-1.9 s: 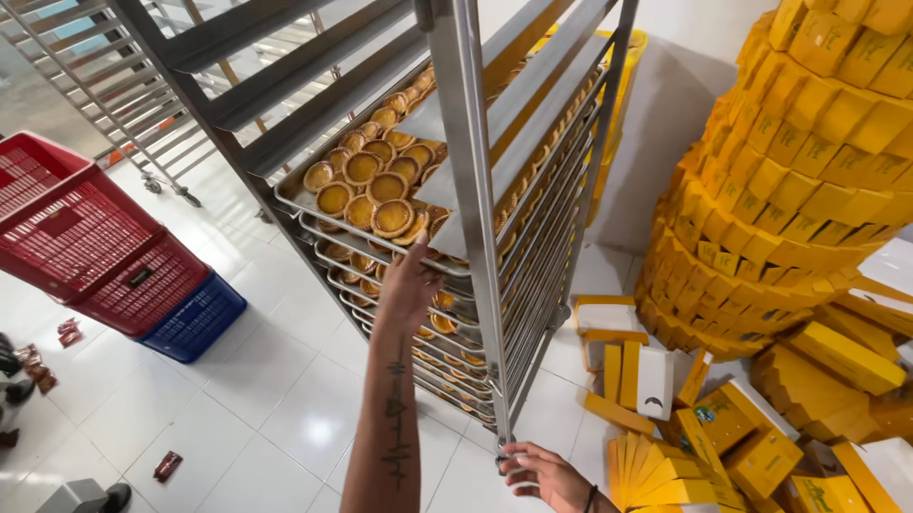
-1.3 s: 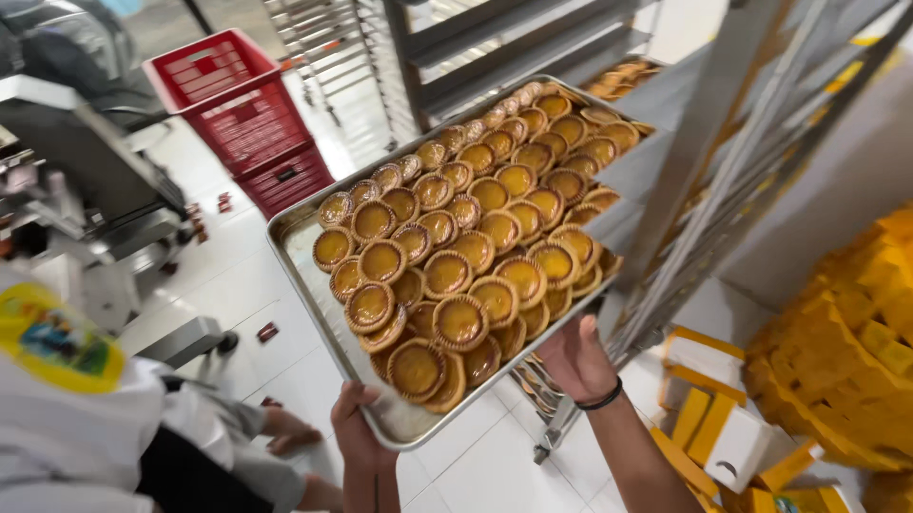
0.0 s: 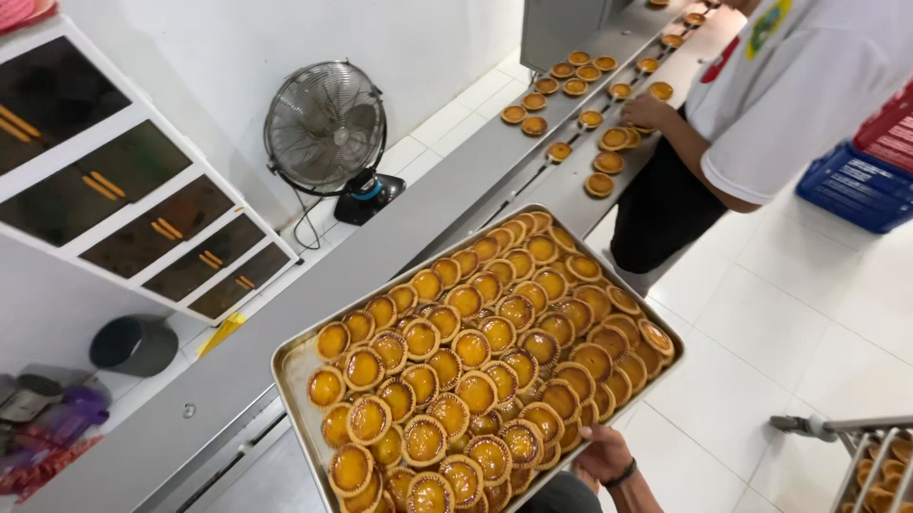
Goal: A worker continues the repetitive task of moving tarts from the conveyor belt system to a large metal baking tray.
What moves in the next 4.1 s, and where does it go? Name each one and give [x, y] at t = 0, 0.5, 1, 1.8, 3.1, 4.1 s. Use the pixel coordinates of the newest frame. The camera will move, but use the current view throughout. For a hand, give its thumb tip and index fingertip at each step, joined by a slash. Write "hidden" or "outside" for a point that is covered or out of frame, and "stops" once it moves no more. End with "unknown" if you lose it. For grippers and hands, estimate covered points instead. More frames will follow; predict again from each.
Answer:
metal baking tray of tarts: [478, 370] [456, 337] [460, 262] stops
small stack of egg tarts: hidden hidden hidden [512, 292] [370, 395] hidden
right hand: [584, 438]/[563, 409] [544, 258]/[524, 270] [506, 304]/[507, 260] [511, 298]/[527, 280] [355, 412]/[372, 367] [486, 411]/[493, 365]

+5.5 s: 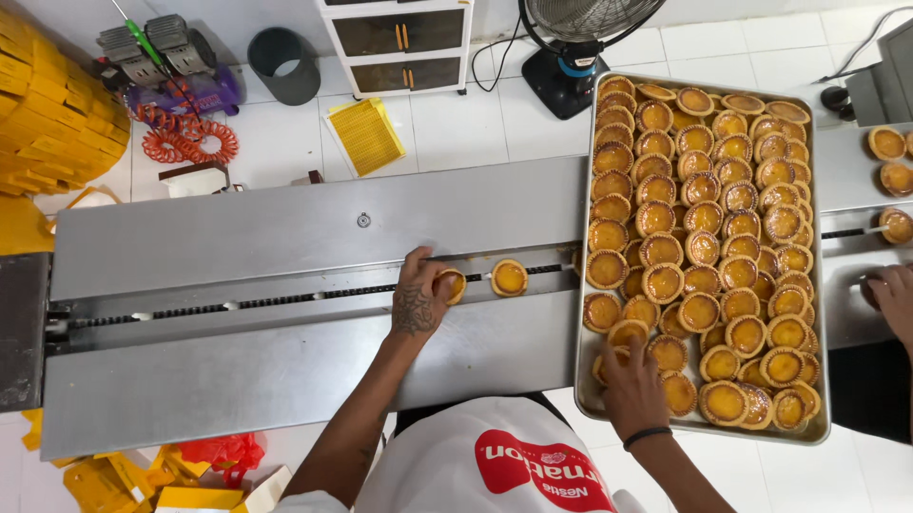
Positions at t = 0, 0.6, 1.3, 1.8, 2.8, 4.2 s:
golden egg tart: [622, 342] [478, 330] [484, 274] hidden hidden hidden
small stack of egg tarts: hidden hidden hidden hidden [652, 391] [526, 285]
left hand: [450, 286]/[451, 280] [421, 280]/[421, 275] [418, 293]/[422, 285] [411, 290]/[416, 277] [616, 373]/[631, 362] [475, 325]/[460, 299]
right hand: [629, 394]/[607, 352] [479, 356]/[481, 321] [468, 301]/[488, 263] [438, 325]/[473, 259] [631, 409]/[660, 377] [513, 315]/[517, 267]

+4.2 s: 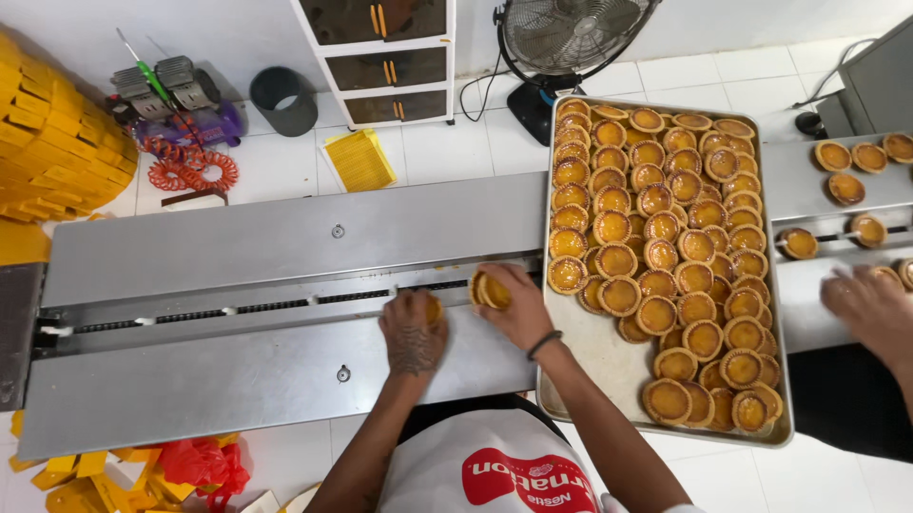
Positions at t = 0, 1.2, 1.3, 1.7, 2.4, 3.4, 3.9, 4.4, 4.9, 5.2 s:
small stack of egg tarts: [489, 291] [401, 289] [490, 276] hidden hidden hidden hidden hidden hidden hidden
small stack of egg tarts: hidden hidden hidden [601, 328] [623, 361] [475, 295] hidden hidden hidden hidden
left hand: [444, 331]/[429, 305] [333, 328]/[324, 312] [380, 318]/[376, 298] [578, 310]/[596, 273] [434, 311]/[426, 286] [435, 303]/[405, 287] [308, 353]/[304, 347] [311, 350]/[304, 342] [490, 329]/[497, 306] [629, 327]/[639, 258]
right hand: [477, 319]/[480, 273] [394, 304]/[388, 267] [484, 273]/[500, 246] [577, 371]/[615, 317] [613, 380]/[630, 346] [475, 324]/[465, 282] [399, 308]/[378, 278] [309, 334]/[284, 293] [554, 378]/[560, 340] [607, 414]/[617, 387]

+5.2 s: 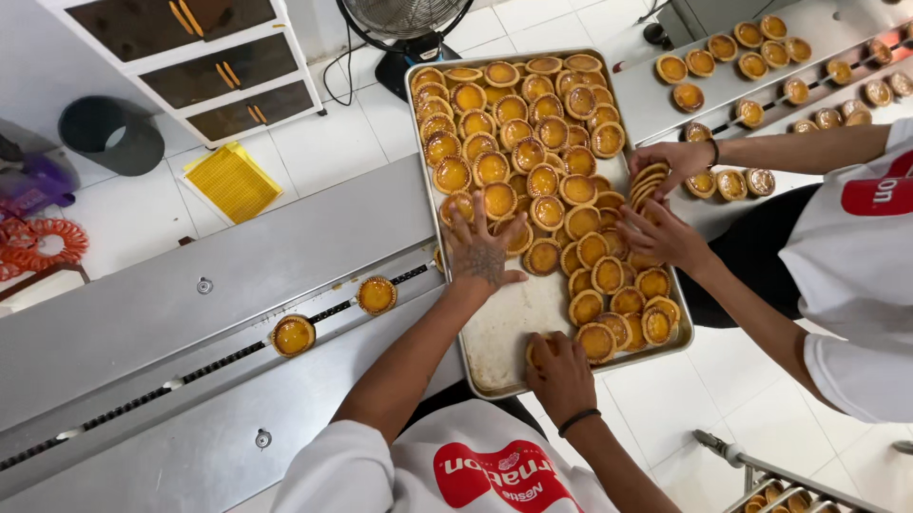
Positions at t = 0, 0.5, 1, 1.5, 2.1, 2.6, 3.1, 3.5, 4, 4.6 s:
small stack of egg tarts: hidden [474, 332] [465, 310] [403, 272] hidden hidden hidden hidden hidden hidden
small stack of egg tarts: hidden [528, 291] [528, 292] [556, 296] [367, 294] [354, 309] hidden hidden hidden hidden
left hand: [531, 288]/[523, 220] [513, 349]/[510, 331] [492, 329]/[474, 287] [426, 293]/[395, 262] [320, 356]/[308, 339] [293, 391]/[283, 377] [312, 370]/[306, 361] [314, 366]/[315, 359] [468, 295]/[476, 264] [502, 252]/[505, 232]
right hand: [534, 375]/[537, 347] [538, 319]/[533, 275] [528, 322]/[522, 273] [550, 305]/[547, 280] [377, 326]/[368, 291] [339, 340]/[338, 296] [404, 292]/[401, 260] [437, 280]/[429, 272] [498, 293]/[495, 253] [511, 346]/[514, 311]

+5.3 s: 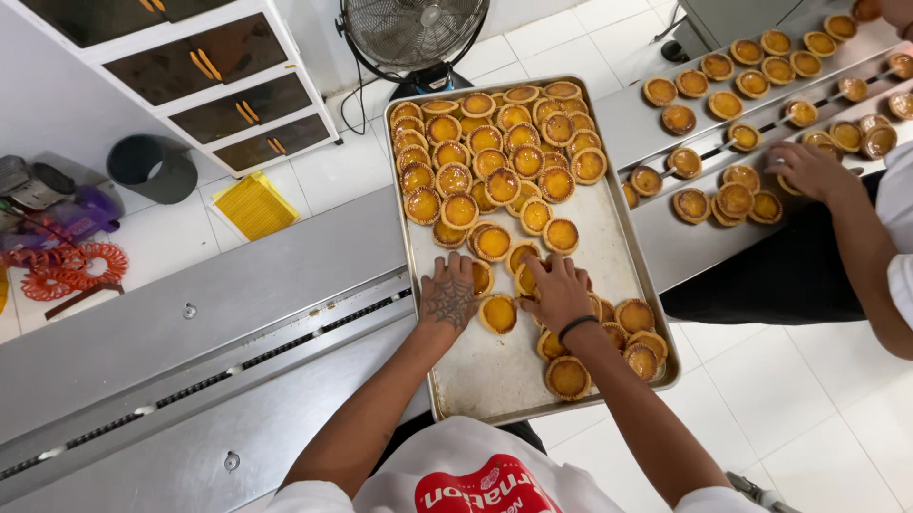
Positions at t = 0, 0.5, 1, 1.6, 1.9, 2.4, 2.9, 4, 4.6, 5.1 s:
small stack of egg tarts: [474, 276] [435, 302] [301, 340] [195, 380] [214, 373] hidden hidden hidden hidden hidden
small stack of egg tarts: [529, 276] [532, 258] [400, 355] [393, 377] [381, 386] [388, 381] [390, 373] [308, 389] [324, 337] hidden
golden egg tart: [498, 313] [498, 313] [498, 313] [498, 313] [498, 313] [498, 313] [498, 313] [498, 313] [484, 356] [494, 331]
small stack of egg tarts: hidden hidden hidden hidden hidden hidden hidden hidden [566, 382] [542, 383]
left hand: [471, 309]/[468, 281] [455, 329]/[435, 297] [323, 355]/[305, 333] [217, 368]/[194, 386] [235, 364]/[217, 371] [309, 363]/[297, 372] [368, 332]/[362, 325] [314, 389]/[300, 368] [326, 352]/[312, 342] [477, 353]/[494, 325]
right hand: [524, 313]/[528, 267] [524, 287]/[531, 246] [390, 388]/[389, 345] [401, 398]/[383, 367] [391, 411]/[369, 378] [396, 407]/[371, 375] [394, 398]/[377, 360] [338, 411]/[326, 377] [480, 397]/[465, 351] [526, 407]/[556, 360]

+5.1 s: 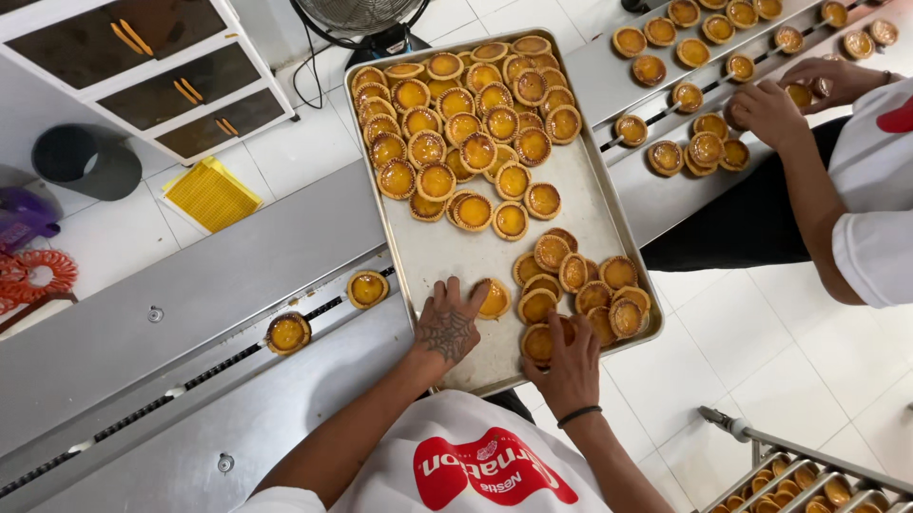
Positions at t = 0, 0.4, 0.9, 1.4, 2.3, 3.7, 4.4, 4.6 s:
golden egg tart: [489, 298] [488, 288] [500, 300] [331, 307] hidden hidden hidden hidden
small stack of egg tarts: [542, 343] [555, 341] [532, 351] [530, 332] [525, 299] [360, 294] [342, 301] [319, 307]
small stack of egg tarts: hidden hidden hidden hidden [465, 315] hidden [285, 323] [291, 337]
left hand: [474, 322]/[488, 292] [500, 306]/[501, 278] [502, 333]/[505, 308] [367, 322]/[311, 293] [484, 340]/[477, 305] [478, 387]/[497, 348] [322, 324]/[279, 313] [298, 339]/[262, 328]
right hand: [527, 369]/[552, 320] [535, 358]/[562, 330] [526, 381]/[530, 336] [519, 343]/[536, 315] [517, 319]/[532, 278] [368, 316]/[370, 278] [347, 320]/[354, 281] [324, 331]/[328, 291]

